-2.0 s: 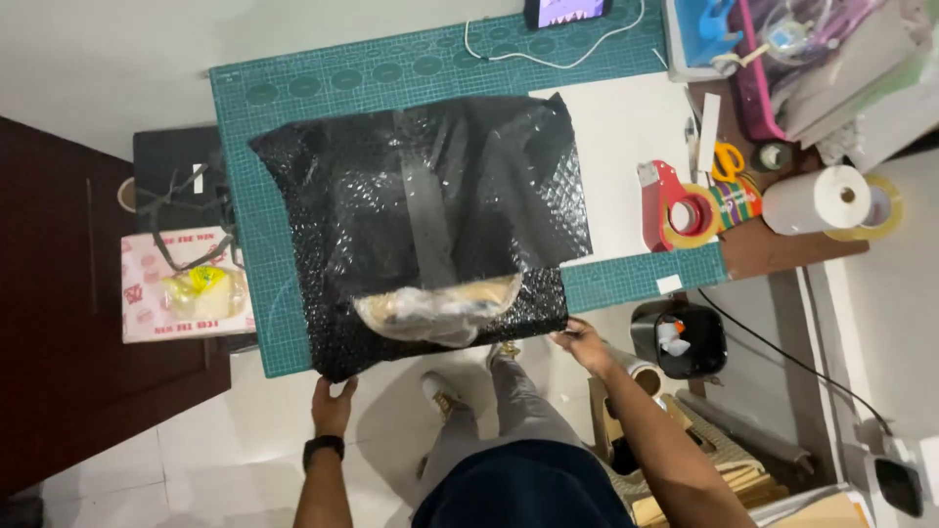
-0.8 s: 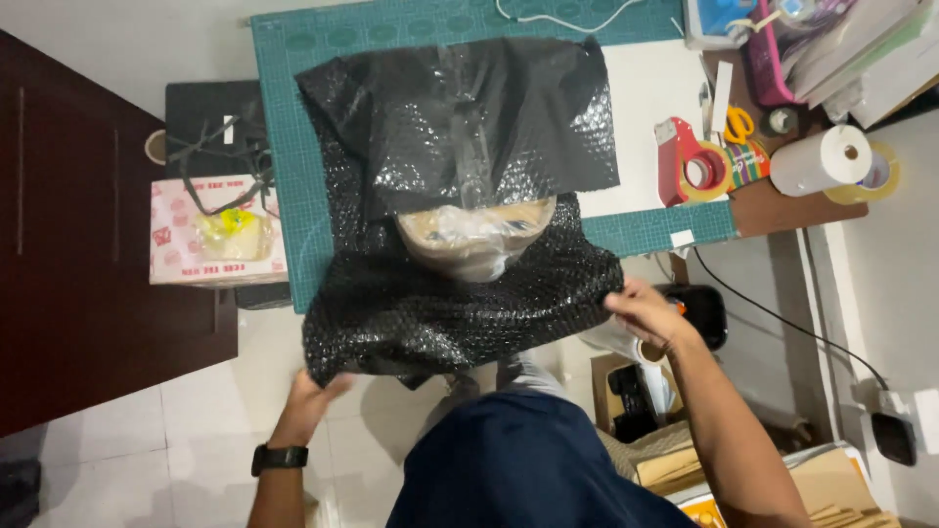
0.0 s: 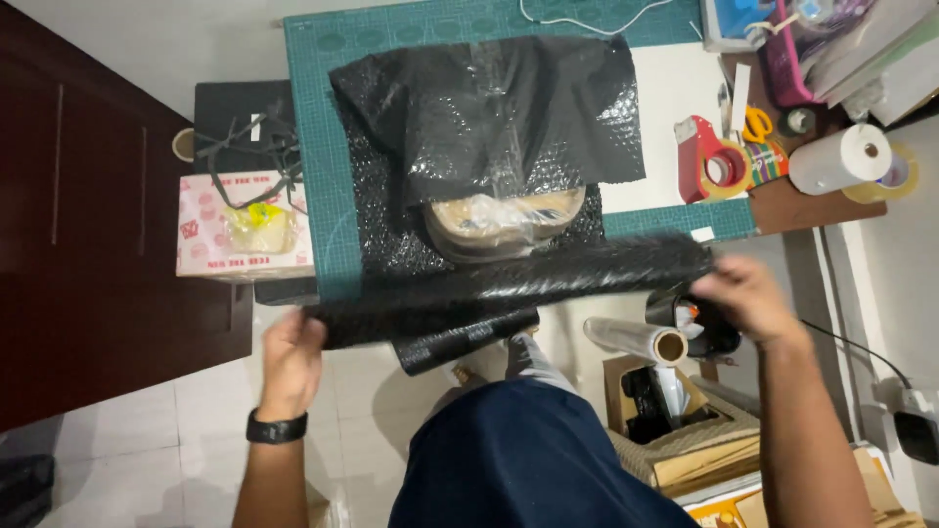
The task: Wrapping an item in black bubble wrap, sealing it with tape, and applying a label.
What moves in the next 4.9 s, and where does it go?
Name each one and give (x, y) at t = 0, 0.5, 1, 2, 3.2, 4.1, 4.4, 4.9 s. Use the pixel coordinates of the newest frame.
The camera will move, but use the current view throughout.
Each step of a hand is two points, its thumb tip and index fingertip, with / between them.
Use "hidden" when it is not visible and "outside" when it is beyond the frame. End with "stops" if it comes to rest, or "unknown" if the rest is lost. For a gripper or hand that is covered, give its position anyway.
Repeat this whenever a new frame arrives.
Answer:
black bubble wrap parcel: (491, 198) (489, 188) (492, 166) (505, 139) (498, 159) (495, 162) (500, 159) (539, 75)
orange-handled scissors: (754, 119) (754, 119) (754, 119) (754, 119) (770, 94) (741, 111) (709, 101) (710, 102)
left hand: (322, 323)/(314, 326) (339, 301)/(336, 293) (290, 228)/(270, 247) (347, 136)/(328, 127) (356, 149)/(330, 117) (356, 153)/(329, 120) (360, 151)/(333, 120) (476, 69)/(469, 64)
right hand: (693, 286)/(705, 287) (673, 271)/(704, 272) (701, 214)/(741, 165) (654, 121)/(656, 103) (779, 100)/(781, 84) (759, 134)/(755, 98) (725, 115)/(709, 91) (734, 99)/(714, 88)

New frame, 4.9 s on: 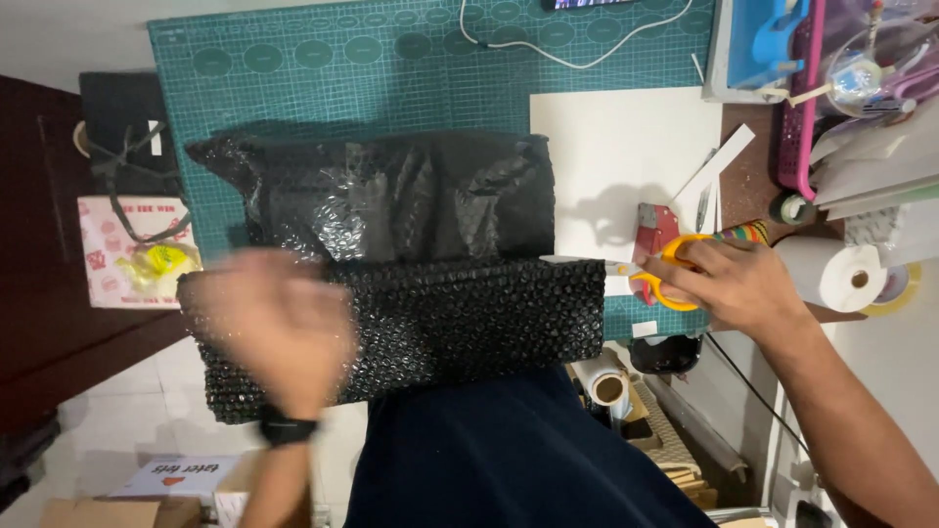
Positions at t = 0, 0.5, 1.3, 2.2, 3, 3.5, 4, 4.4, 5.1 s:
black bubble wrap parcel: (399, 264) (386, 252) (380, 251) (370, 248) (363, 238) (372, 230) (390, 246) (365, 254) (376, 273)
orange-handled scissors: (638, 270) (633, 258) (582, 252) (536, 249) (418, 261) (175, 304) (453, 59) (615, 152) (603, 158)
left hand: (301, 279)/(298, 262) (596, 309)/(581, 332) (624, 321)/(604, 323) (624, 361)/(611, 353) (612, 382)/(588, 365) (652, 361)/(632, 354) (602, 344)/(609, 343) (412, 299)/(390, 260) (399, 371)/(404, 386)
right hand: (666, 274)/(644, 257) (663, 265)/(641, 246) (604, 259)/(585, 238) (554, 230)/(539, 241) (439, 255)/(421, 249) (211, 300)/(176, 291) (480, 83)/(470, 37) (629, 162)/(627, 137) (437, 236)/(435, 207)

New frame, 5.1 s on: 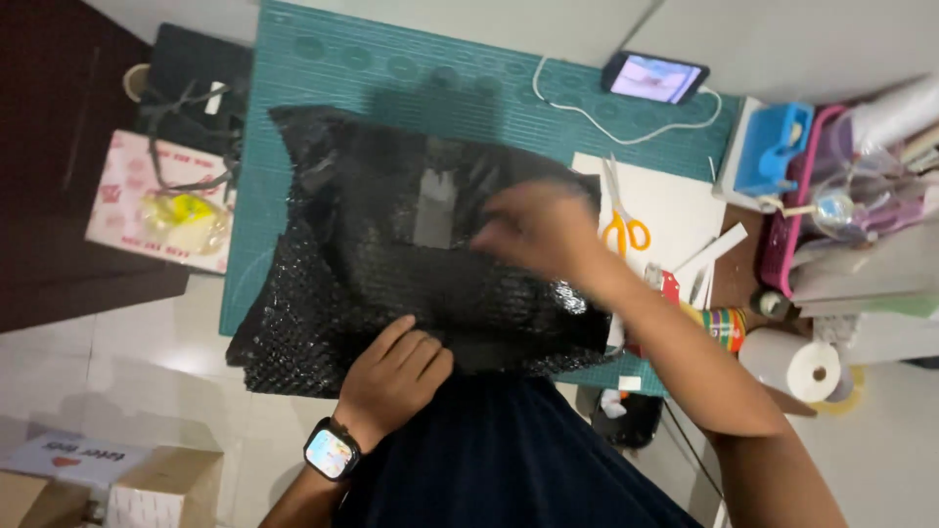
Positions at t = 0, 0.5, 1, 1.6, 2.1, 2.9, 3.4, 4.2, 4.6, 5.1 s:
black bubble wrap parcel: (433, 257) (397, 256) (405, 246) (426, 222) (422, 211) (440, 196) (444, 198) (420, 229) (385, 229) (370, 231)
red tape dispenser: (665, 298) (665, 298) (665, 298) (665, 298) (665, 298) (665, 298) (665, 298) (695, 312) (459, 185) (398, 200)
spare length of black bubble wrap: (440, 352) (411, 424) (380, 425) hidden hidden hidden hidden hidden hidden hidden
left hand: (442, 345)/(442, 361) (360, 490)/(366, 475) (306, 443)/(284, 402) (340, 240)/(309, 214) (467, 190)/(455, 108) (425, 242)/(433, 226) (457, 276)/(438, 230) (476, 347)/(434, 258) (460, 349)/(425, 264) (465, 344)/(423, 263)
right hand: (494, 239)/(496, 214) (429, 284)/(440, 261) (433, 275)/(439, 251) (439, 241)/(458, 232) (455, 311)/(453, 285) (460, 226)/(450, 205) (470, 254)/(468, 218) (685, 333)/(698, 312) (452, 231)/(471, 157) (380, 182)/(395, 158)

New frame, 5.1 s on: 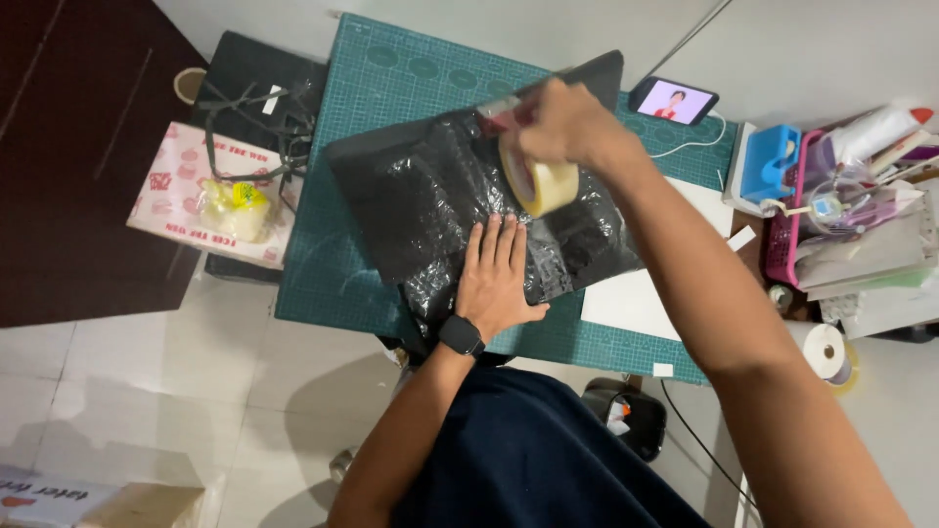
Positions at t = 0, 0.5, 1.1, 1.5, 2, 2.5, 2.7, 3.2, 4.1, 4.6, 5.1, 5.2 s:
black bubble wrap parcel: (469, 198) (497, 187) (523, 192) (531, 181) (557, 173) (523, 202) (580, 156) (547, 211) (543, 209) (540, 199) stops
cardboard-covered item: hidden hidden hidden hidden hidden hidden (606, 122) (571, 196) (548, 186) (548, 178) stops
red tape dispenser: (528, 154) (591, 272) (603, 339) (654, 332) (689, 324) stops
left hand: (547, 307)/(521, 224) (546, 299)/(531, 230) (565, 309)/(579, 243) (583, 294)/(620, 246) (558, 89)/(549, 70) (525, 81)/(496, 97) (462, 61)/(450, 102) (398, 200)/(404, 171) (536, 253)/(521, 239) (532, 217)/(521, 209) (532, 233)/(545, 220) (534, 244)/(546, 223)
right hand: (521, 135)/(521, 123) (572, 290)/(583, 268) (594, 335)/(591, 319) (654, 333)/(661, 317) (643, 308)/(651, 296) (608, 247)/(582, 250) (644, 242)/(615, 241) (722, 265)/(696, 247) (582, 239)/(590, 227) (576, 220)/(582, 208) stops

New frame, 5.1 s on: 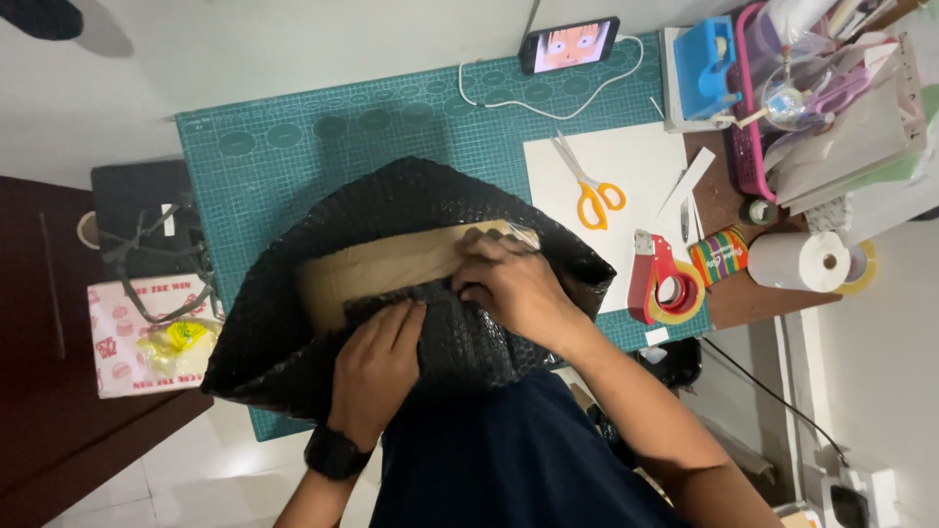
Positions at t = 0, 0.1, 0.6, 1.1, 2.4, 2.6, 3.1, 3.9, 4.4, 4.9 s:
black bubble wrap parcel: (408, 286) (409, 285) (403, 297) (399, 316) (422, 324) (414, 330) (416, 331) (429, 326) (446, 307) (441, 318)
cardboard-covered item: (403, 264) (404, 263) (409, 265) (372, 281) hidden hidden hidden hidden hidden hidden
left hand: (418, 326)/(427, 308) (423, 341)/(428, 312) (430, 354)/(425, 305) (428, 352)/(425, 305) (422, 346)/(419, 333) (415, 345)/(405, 338) (429, 356)/(417, 333) (480, 360)/(464, 326) stops
right hand: (461, 294)/(459, 286) (467, 293)/(460, 288) (488, 323)/(486, 304) (421, 249)/(431, 224) (454, 355)/(437, 334) (455, 354)/(440, 335) (455, 358)/(442, 340) (477, 389)/(461, 323) (468, 397)/(442, 362) (701, 254)/(706, 260)

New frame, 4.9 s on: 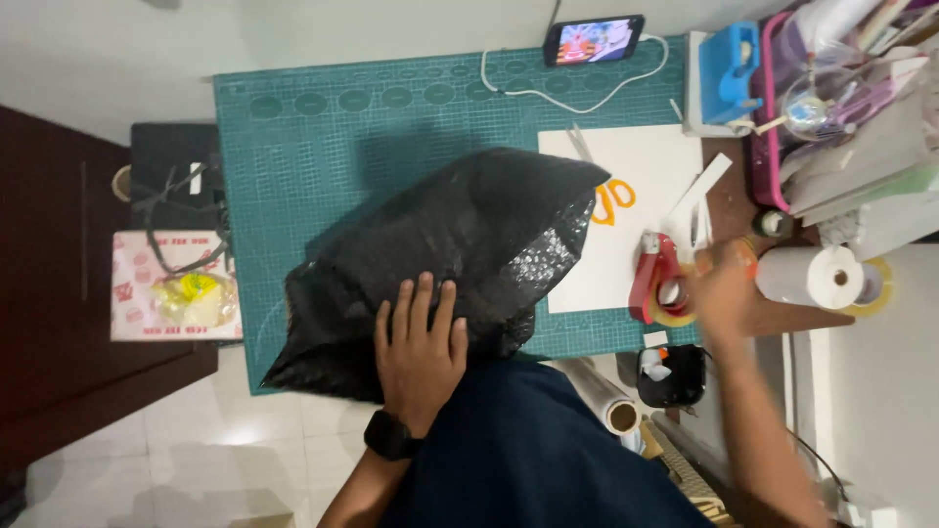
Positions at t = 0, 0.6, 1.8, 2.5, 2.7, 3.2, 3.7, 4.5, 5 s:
black bubble wrap parcel: (433, 271) (425, 275) (425, 275) (437, 272) (433, 264) (434, 271) (440, 263) (412, 266) (408, 271)
red tape dispenser: (663, 283) (729, 263) (483, 316) (540, 372) (598, 396) (630, 268) (640, 284) stops
left hand: (463, 318)/(450, 283) (456, 308)/(448, 284) (453, 308)/(447, 289) (467, 306)/(467, 282) (507, 320)/(474, 273) (539, 270)/(509, 208) (509, 247)/(505, 196) (530, 275)/(524, 232) (485, 249)/(486, 218)
right hand: (704, 250)/(709, 257) (737, 302)/(767, 275) (463, 347)/(473, 303) (537, 403)/(534, 365) (567, 380)/(564, 364) (608, 287)/(627, 275) (623, 237)/(623, 206) (551, 207)/(564, 179) (473, 274)/(478, 231)

